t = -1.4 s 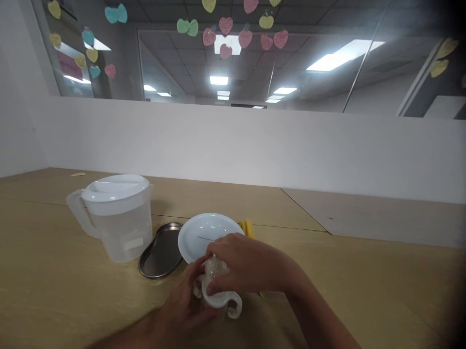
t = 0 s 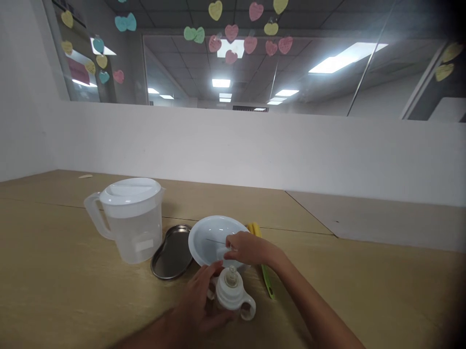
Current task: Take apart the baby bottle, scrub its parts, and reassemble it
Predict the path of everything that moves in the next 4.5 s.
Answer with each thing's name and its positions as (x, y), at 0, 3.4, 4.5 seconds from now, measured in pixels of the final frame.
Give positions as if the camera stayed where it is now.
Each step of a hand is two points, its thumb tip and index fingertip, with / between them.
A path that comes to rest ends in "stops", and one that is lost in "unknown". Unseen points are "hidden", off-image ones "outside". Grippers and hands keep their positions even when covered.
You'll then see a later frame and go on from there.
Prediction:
clear dome bottle cap: (233, 255) hidden (217, 249)
white screw collar ring: (230, 289) (230, 289) (240, 229)
clear silicone nipple: (231, 276) (231, 276) (250, 221)
right hand: (226, 255)/(229, 250) (223, 249)/(232, 258) (252, 219)/(248, 220)

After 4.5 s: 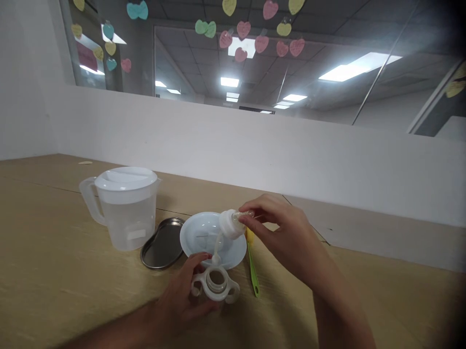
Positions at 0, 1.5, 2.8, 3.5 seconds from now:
white screw collar ring: (231, 224) (211, 233) (203, 242) (190, 232)
clear silicone nipple: (241, 216) (217, 230) (210, 237) (230, 235)
bottle straw with white weight: (218, 247) (202, 244) hidden (209, 232)
left hand: (213, 302)/(206, 258) (192, 248)/(199, 242) (205, 250)/(209, 231) (192, 234)/(192, 221)
right hand: (243, 214)/(239, 215) (219, 227)/(214, 230) (212, 238)/(210, 233) (229, 234)/(233, 230)

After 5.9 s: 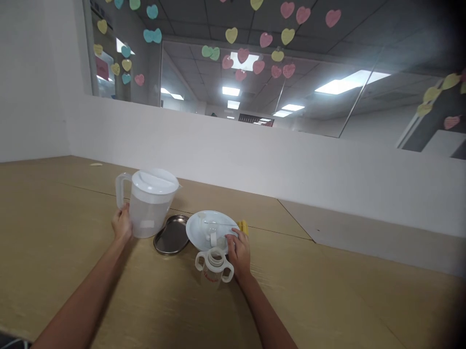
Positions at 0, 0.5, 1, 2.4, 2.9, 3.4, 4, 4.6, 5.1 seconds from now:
translucent pitcher with white lid: (151, 203) (173, 209) (178, 211) (152, 201) (151, 202) stops
yellow sponge brush with green handle: (243, 231) (243, 231) (243, 231) (243, 231) (243, 231) (243, 231) (246, 243) (256, 229) (240, 229)
left hand: (128, 204)/(133, 206) (148, 196)/(147, 193) (149, 195)/(153, 194) (126, 207)/(130, 209) (125, 208)/(129, 211) (121, 209)/(111, 209) (227, 232)/(226, 231) (225, 236)/(227, 234) (224, 215)/(223, 214)
right hand: (230, 237)/(225, 237) (230, 237)/(224, 239) (230, 237)/(223, 238) (230, 236)/(223, 238) (231, 237)/(225, 237) (237, 236)/(233, 233) (244, 251)/(249, 244) (258, 240)/(252, 235) (243, 243)/(238, 240)

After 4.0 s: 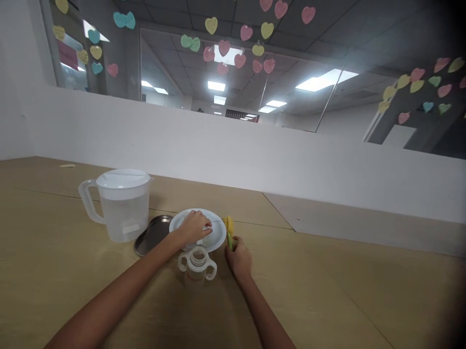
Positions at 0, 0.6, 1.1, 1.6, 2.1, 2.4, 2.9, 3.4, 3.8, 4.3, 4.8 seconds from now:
clear dome bottle cap: (194, 226) (194, 226) (194, 226) (194, 226) (194, 225) (194, 223) (200, 208) (202, 224) (174, 204) (159, 229) (159, 233)
yellow sponge brush with green handle: (230, 238) (239, 223) (222, 225) (226, 225) (225, 225) (221, 226) (220, 225) (216, 232) (225, 225) stops
left hand: (210, 229)/(210, 228) (209, 232)/(211, 230) (206, 212)/(205, 212) (211, 238)/(207, 236) (202, 226)/(201, 220) (198, 228)/(202, 215) (201, 211)/(207, 197) (214, 211)/(208, 220) (179, 205)/(183, 188) (159, 228)/(168, 216) (176, 214)/(179, 207)
right hand: (229, 245)/(233, 238) (240, 234)/(235, 229) (226, 238)/(221, 236) (229, 237)/(225, 236) (228, 236)/(224, 235) (225, 238)/(222, 238) (224, 238)/(221, 234) (221, 243)/(219, 234) (228, 239)/(226, 233) stops

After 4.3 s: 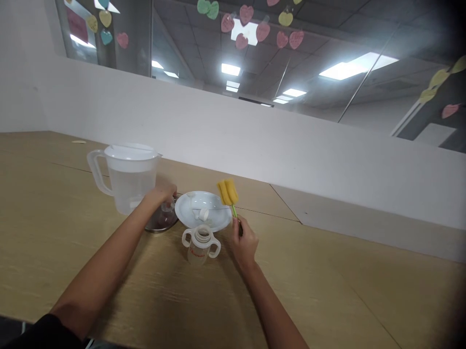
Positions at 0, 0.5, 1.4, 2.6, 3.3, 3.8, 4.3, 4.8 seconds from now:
bottle straw with white weight: hidden hidden hidden hidden (194, 189) (173, 199) (158, 206) (161, 213)
left hand: (167, 206)/(175, 196) (183, 194)/(187, 188) (187, 207)/(198, 197) (201, 205)/(206, 203) (196, 182)/(198, 181) unknown

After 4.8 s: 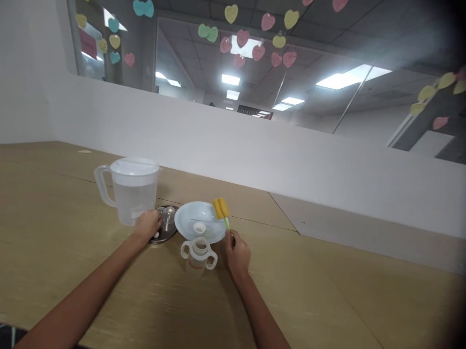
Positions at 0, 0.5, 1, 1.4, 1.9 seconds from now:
clear silicone nipple: (209, 233) (209, 233) (207, 232) (172, 211) (165, 225)
left hand: (160, 216)/(158, 220) (195, 219)/(197, 219) (207, 230)/(207, 228) (174, 210)/(173, 210) (157, 221)/(162, 220)

